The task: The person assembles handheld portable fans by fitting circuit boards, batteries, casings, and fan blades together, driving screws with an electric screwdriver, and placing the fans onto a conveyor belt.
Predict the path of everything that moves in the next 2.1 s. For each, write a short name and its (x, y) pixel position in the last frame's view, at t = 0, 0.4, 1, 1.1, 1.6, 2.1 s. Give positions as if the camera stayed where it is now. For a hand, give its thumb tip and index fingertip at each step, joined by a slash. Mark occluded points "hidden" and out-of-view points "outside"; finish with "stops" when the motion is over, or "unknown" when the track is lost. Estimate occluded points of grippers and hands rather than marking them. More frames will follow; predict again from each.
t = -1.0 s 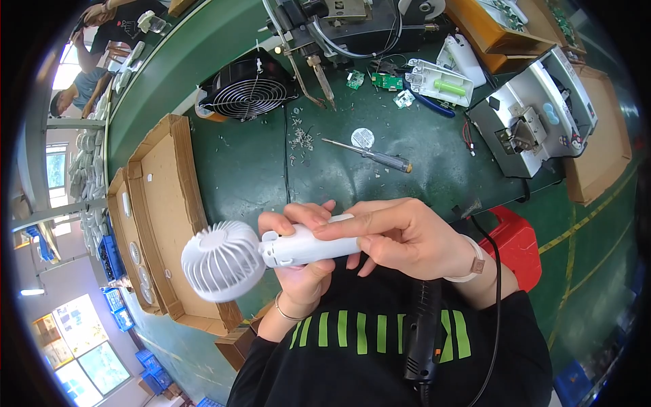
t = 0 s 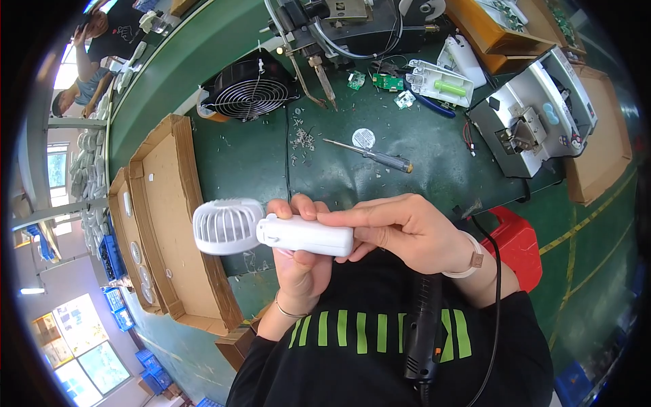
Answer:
white handheld portable fan: (269, 231) (271, 229) (253, 215) (250, 217) (258, 212) (236, 215)
left hand: (311, 257)/(289, 212) (308, 258)/(289, 211) (248, 248)/(264, 201) (244, 253)/(261, 203) (246, 251)/(274, 206) (256, 246)/(252, 190)
right hand: (358, 233)/(327, 218) (359, 236)/(330, 220) (370, 208)/(363, 219) (369, 214)/(364, 226) (366, 243)/(362, 251) (379, 277)/(377, 261)

